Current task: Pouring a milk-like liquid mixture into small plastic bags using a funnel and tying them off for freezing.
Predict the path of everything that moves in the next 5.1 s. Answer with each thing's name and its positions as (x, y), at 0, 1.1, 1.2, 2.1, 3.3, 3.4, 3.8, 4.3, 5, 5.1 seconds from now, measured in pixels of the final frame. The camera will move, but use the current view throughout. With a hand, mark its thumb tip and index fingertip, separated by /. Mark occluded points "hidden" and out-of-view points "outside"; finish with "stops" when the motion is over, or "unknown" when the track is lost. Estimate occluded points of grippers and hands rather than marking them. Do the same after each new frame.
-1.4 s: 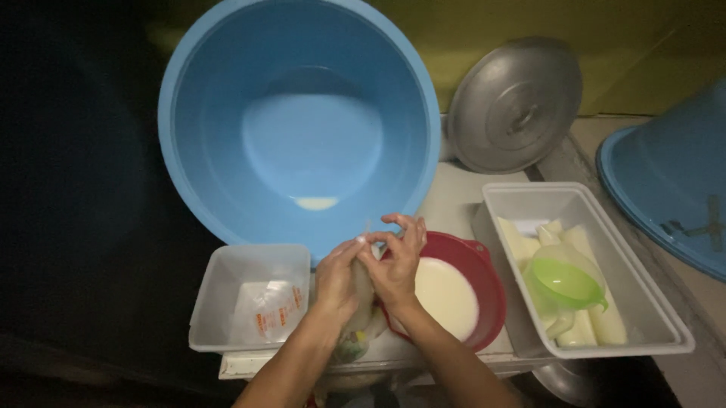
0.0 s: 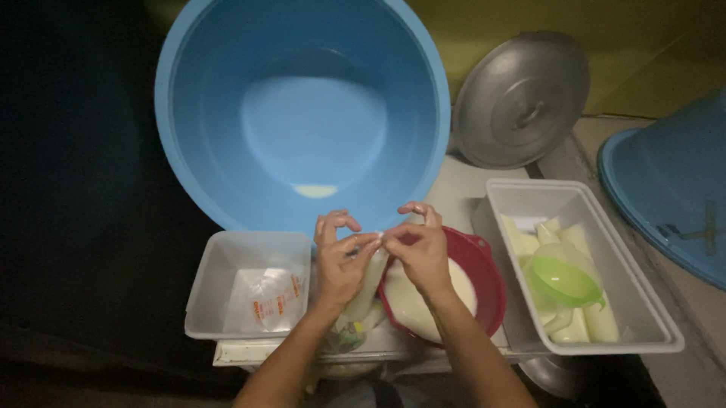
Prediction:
milk-filled plastic tube bag: (366, 283) (370, 278) (369, 278) (366, 281) (540, 255) (572, 246) (581, 268) (606, 279) (595, 270) (595, 270)
left hand: (378, 246)/(375, 235) (359, 233)/(373, 230) (359, 233)/(372, 230) (365, 240)/(359, 246) (524, 266)/(545, 240) (562, 244)/(597, 232) (604, 273)/(602, 273) (605, 264)/(623, 251) (297, 283)/(288, 260) (264, 284)/(255, 268)
right hand: (386, 244)/(387, 237) (378, 238)/(384, 233) (383, 232)/(385, 229) (373, 225)/(375, 229) (681, 277)/(686, 281) (654, 294)/(664, 292) (610, 318)/(661, 313) (592, 315)/(619, 296) (347, 313)/(343, 277) (350, 299)/(347, 276)

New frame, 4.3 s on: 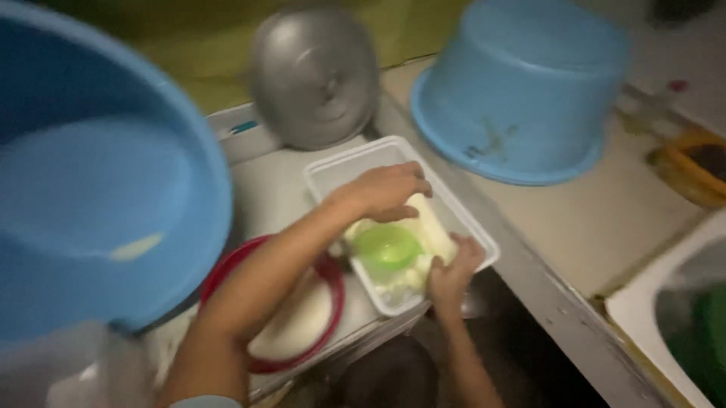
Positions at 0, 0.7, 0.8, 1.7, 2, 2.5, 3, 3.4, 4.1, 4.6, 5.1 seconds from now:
milk-filled plastic tube bag: (431, 224) (379, 245) stops
clear plastic tube bag: hidden hidden hidden outside outside outside (97, 388) (107, 345) (175, 359) (202, 347) (200, 337)
green plastic funnel: (387, 247) (387, 247) (387, 247) (387, 247) (387, 247) (387, 247) (387, 247) (387, 247) (397, 248) (379, 220) (206, 299)
left hand: (413, 217)/(427, 196) outside/(23, 386) outside/(1, 407) outside outside outside (95, 380)/(73, 374) (57, 345)/(32, 342) (178, 342)/(178, 323) (197, 342)/(199, 316) (210, 337)/(207, 306)
right hand: (437, 261)/(451, 234) (186, 381)/(174, 341) (204, 354)/(195, 329) (14, 407)/(15, 401) outside outside (136, 339)/(142, 332) (167, 316)/(173, 305) (405, 275)/(411, 254) (393, 264)/(397, 252) (240, 346)/(240, 334)

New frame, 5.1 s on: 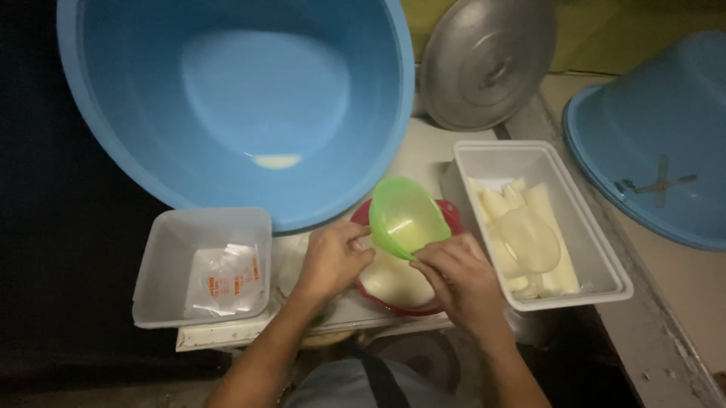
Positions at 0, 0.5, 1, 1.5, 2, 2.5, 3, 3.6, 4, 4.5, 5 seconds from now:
clear plastic tube bag: (357, 249) (347, 261) (346, 268) (352, 250) (326, 272) (332, 273) (352, 270) (361, 279) (361, 280) (368, 280) (369, 286)
green plastic funnel: (408, 219) (398, 219) (413, 176) (392, 115) (341, 189) (357, 162) (387, 189) (406, 211) (407, 209) (412, 208) (416, 207)
red pouring bowl: (405, 263) (405, 263) (405, 263) (412, 253) (433, 245) (508, 181) (533, 155) (504, 134) (505, 127) stops
left hand: (368, 252)/(367, 227) (370, 253)/(361, 220) (387, 231)/(398, 202) (380, 186)/(385, 162) (335, 225)/(335, 201) (346, 190)/(345, 169) (380, 215)/(374, 188) (396, 241)/(398, 213) (398, 239)/(399, 212) (402, 239)/(405, 219) (406, 236)/(403, 210)
right hand: (415, 265)/(421, 256) (417, 265)/(419, 251) (493, 265)/(515, 255) (421, 297)/(414, 295) (461, 301)/(455, 296) (537, 248)/(540, 236) (548, 220)/(542, 203) (511, 206)/(516, 185) (511, 203)/(521, 186) stops

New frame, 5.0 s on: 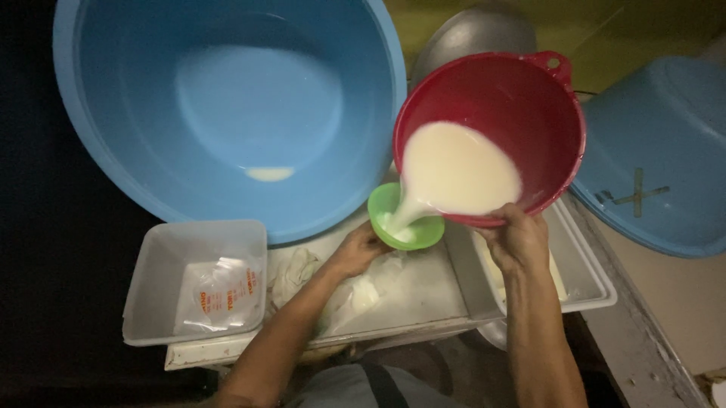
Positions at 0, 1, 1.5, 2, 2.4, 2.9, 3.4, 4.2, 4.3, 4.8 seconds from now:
clear plastic tube bag: (361, 295) (360, 299) (360, 300) (360, 301) (361, 298) (359, 296) (352, 256) (354, 230) (354, 231) (334, 228)
green plastic funnel: (406, 215) (405, 211) (405, 210) (406, 210) (409, 211) (401, 206) (383, 137) (357, 135) (354, 136) (325, 117)
red pouring bowl: (489, 138) (491, 133) (494, 132) (495, 131) (499, 132) (496, 136) (504, 159) (416, 247) (417, 245) (401, 252)
left hand: (397, 244)/(394, 219) (395, 242)/(395, 219) (396, 243)/(395, 220) (393, 243)/(396, 223) (396, 243)/(397, 223) (389, 241)/(393, 227) (376, 192)/(383, 182) (362, 183)/(366, 174) (359, 185)/(365, 175) (341, 169)/(350, 158)
right hand: (500, 210)/(509, 190) (496, 207)/(507, 181) (498, 206)/(511, 178) (500, 205)/(511, 180) (503, 207)/(516, 185) (503, 207)/(507, 182) (506, 223)/(511, 203) (434, 288)/(426, 283) (437, 289)/(429, 286) (420, 295)/(410, 291)

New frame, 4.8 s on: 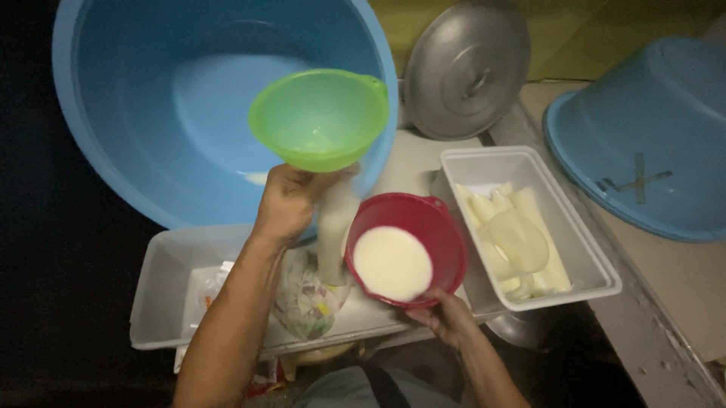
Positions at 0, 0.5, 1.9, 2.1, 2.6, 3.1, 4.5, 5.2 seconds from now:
clear plastic tube bag: (335, 229) (348, 236) (336, 229) (317, 237) (318, 247) (318, 242) (336, 262) (343, 264)
green plastic funnel: (319, 119) (360, 144) (517, 254) stops
left hand: (338, 170)/(347, 158) (358, 190)/(365, 182) (338, 166)/(347, 159) (313, 176)/(315, 171) (316, 172)/(310, 167) (315, 193)/(339, 202) (374, 214)/(377, 226) (388, 213)/(386, 220)
right hand: (428, 292)/(418, 288) (385, 202)/(408, 142) (362, 174)/(358, 167) (349, 175)/(346, 172) (314, 204)/(323, 196) (313, 186)/(323, 189) (402, 210)/(398, 199) (396, 227)/(395, 210)

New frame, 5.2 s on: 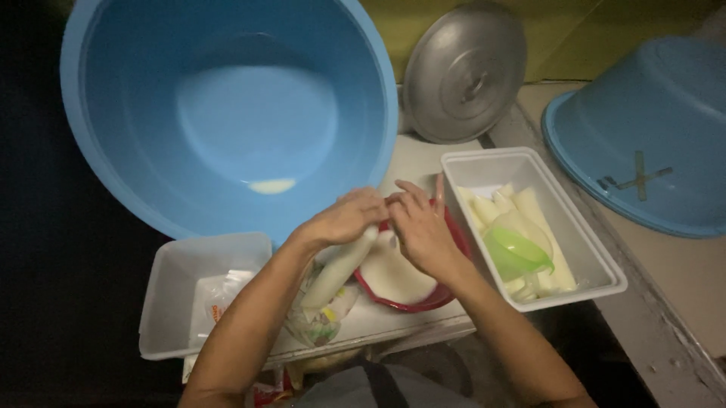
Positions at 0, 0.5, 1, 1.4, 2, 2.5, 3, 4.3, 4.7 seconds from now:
clear plastic tube bag: (343, 265) (339, 264) (333, 262) (330, 260) (320, 252) (317, 262) (315, 259) (317, 258) (315, 271)
left hand: (386, 214)/(384, 221) (382, 214)/(383, 221) (366, 203)/(368, 208) (349, 200)/(356, 214) (317, 212)/(330, 201) (325, 221)/(340, 234) (324, 216)/(340, 214) (329, 227)/(325, 222) (335, 218)/(339, 217)
right hand: (394, 227)/(392, 210) (400, 222)/(397, 221) (403, 208)/(395, 192) (368, 183)/(367, 190) (325, 183)/(325, 183) (317, 187)/(318, 183) (361, 169)/(357, 143) (363, 231)/(362, 232) (340, 262)/(338, 270)

